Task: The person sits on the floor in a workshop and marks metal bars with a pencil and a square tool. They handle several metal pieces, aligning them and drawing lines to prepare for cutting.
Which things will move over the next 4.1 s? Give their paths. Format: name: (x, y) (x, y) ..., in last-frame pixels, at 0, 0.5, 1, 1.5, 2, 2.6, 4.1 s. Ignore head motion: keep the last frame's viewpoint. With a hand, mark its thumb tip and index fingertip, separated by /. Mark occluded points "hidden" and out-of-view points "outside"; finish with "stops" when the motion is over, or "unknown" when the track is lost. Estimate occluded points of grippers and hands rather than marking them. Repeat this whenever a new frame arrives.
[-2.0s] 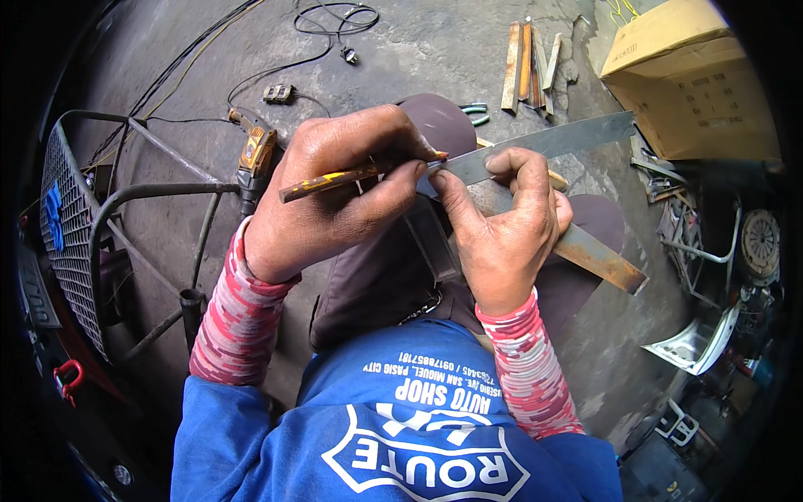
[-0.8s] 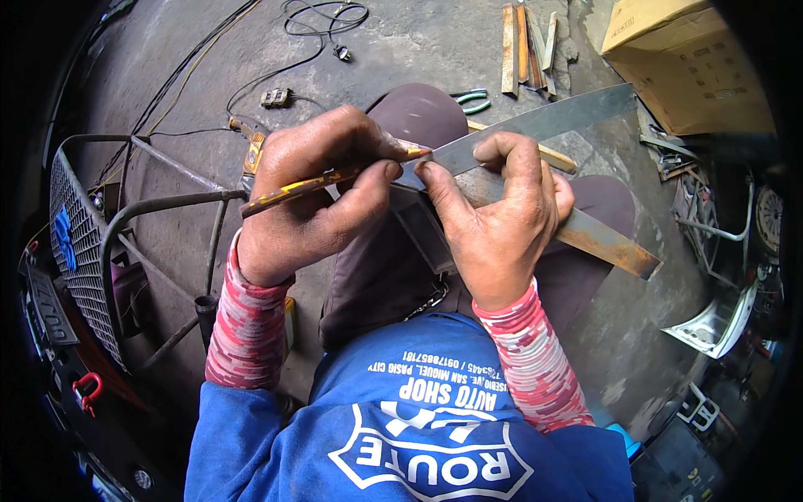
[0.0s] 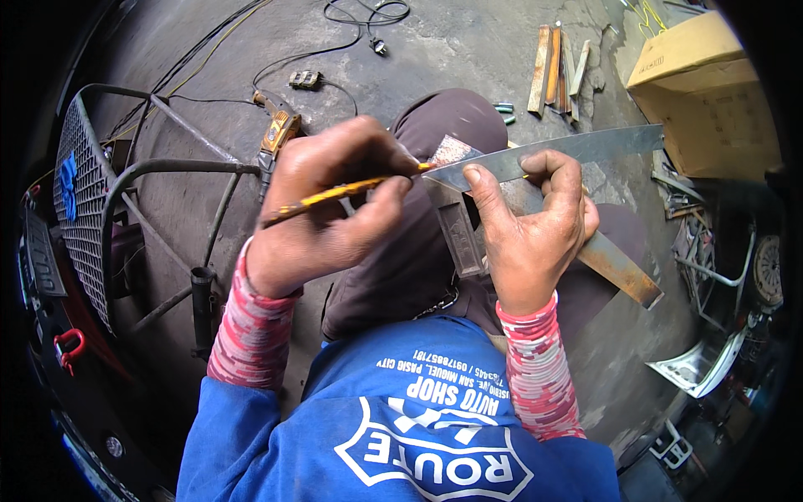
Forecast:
yellow pencil: (345, 191) (389, 153) (333, 164) (387, 229) (406, 181) (347, 174) (327, 215)
steel try square: (517, 161) (528, 157) (518, 164) (523, 166) (526, 162) (515, 166) (474, 131)
rusty angle iron bar: (590, 247) (589, 247) (539, 204) (583, 252) (578, 252) (582, 252) (610, 246)
left hand: (390, 182)/(394, 173) (441, 159)/(438, 153) (378, 165)/(379, 164) (406, 203)/(401, 182) (435, 178)/(434, 164) (375, 165)/(375, 165) (366, 184)/(353, 175)
right hand: (467, 173)/(524, 163) (468, 174)/(524, 164) (477, 173)/(531, 166) (487, 170)/(539, 169) (473, 173)/(528, 169) (471, 173)/(529, 166) (639, 237)/(637, 221)

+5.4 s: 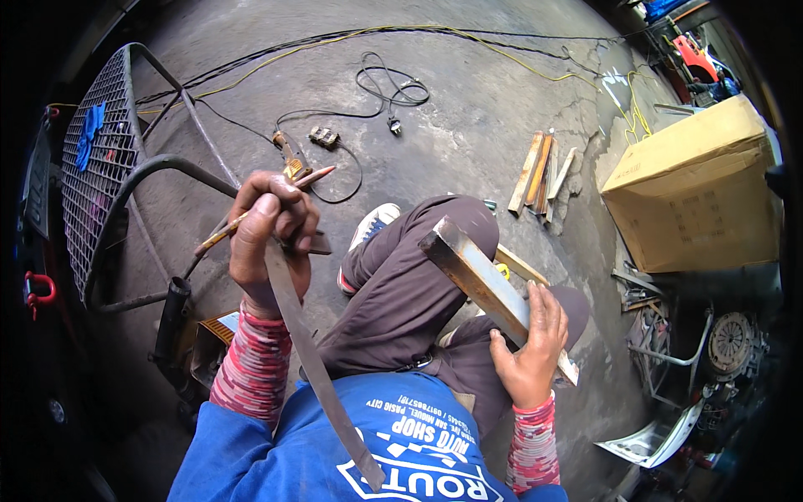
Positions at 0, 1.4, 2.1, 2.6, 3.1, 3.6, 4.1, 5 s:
yellow pencil: (251, 215) (342, 249) (418, 289) (409, 305) (380, 253) (442, 244) (434, 257) (440, 259)
steel try square: (299, 333) (393, 223) (453, 271) (451, 277) (448, 281) (469, 287) (454, 269) (461, 263)
rusty angle iron bar: (492, 291) (487, 277) (489, 277) (485, 261) (483, 268) (496, 290) (474, 278) (477, 275)
left hand: (264, 202)/(292, 188) (380, 238)/(388, 229) (455, 276)/(456, 264) (449, 286)/(440, 285) (408, 244)/(421, 229) (480, 248)/(483, 245) (453, 255)/(441, 256) (457, 262)/(442, 264)
right hand: (502, 332)/(533, 285) (465, 300)/(500, 252) (480, 292)/(495, 248) (484, 289)/(467, 229) (484, 296)/(465, 237) (497, 288)/(488, 233) (478, 274)/(465, 221) (481, 281)/(472, 223)

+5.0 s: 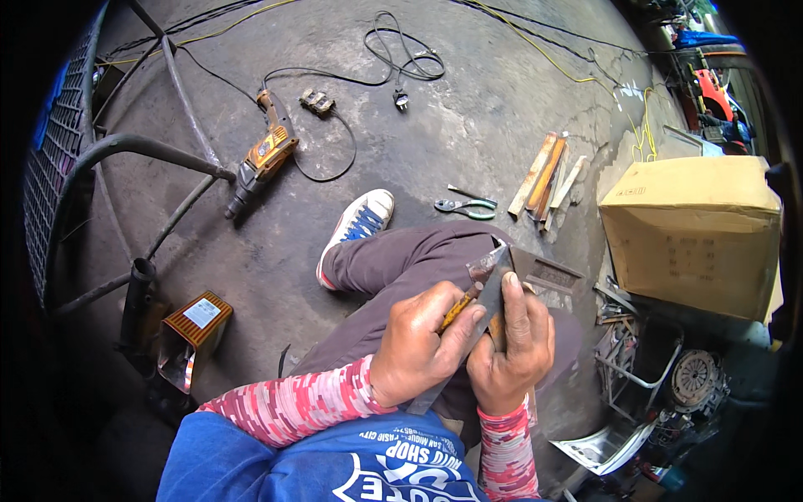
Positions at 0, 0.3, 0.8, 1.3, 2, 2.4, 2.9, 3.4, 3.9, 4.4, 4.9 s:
yellow pencil: (459, 307) (446, 292) (452, 287) (465, 296) (490, 292) (481, 285) (380, 263) (416, 273) (454, 209) (434, 232) (473, 174)
steel try square: (483, 314) (471, 309) (475, 309) (490, 307) (510, 296) (502, 298) (475, 298) (472, 300) (468, 295) (473, 302) (472, 303)
rusty angle iron bar: (498, 329) (494, 322) (497, 320) (507, 319) (516, 318) (513, 317) (500, 308) (538, 388) (537, 383) stops
left hand: (480, 314)/(461, 314) (471, 298)/(457, 299) (478, 295)/(467, 294) (487, 302)/(475, 296) (503, 305)/(492, 293) (497, 297)/(483, 290) (431, 231)/(444, 254) (461, 250)/(460, 232) (490, 215)/(497, 202) (481, 234)/(488, 211) (505, 212)/(498, 204)
right hand: (497, 328)/(508, 274) (497, 322)/(504, 268) (500, 322)/(505, 265) (505, 317)/(517, 258) (512, 316)/(527, 258) (511, 312)/(524, 253) (506, 311)/(511, 243) (499, 312)/(509, 248) (498, 303)/(510, 240) (502, 299)/(514, 236) (504, 304)/(516, 238)

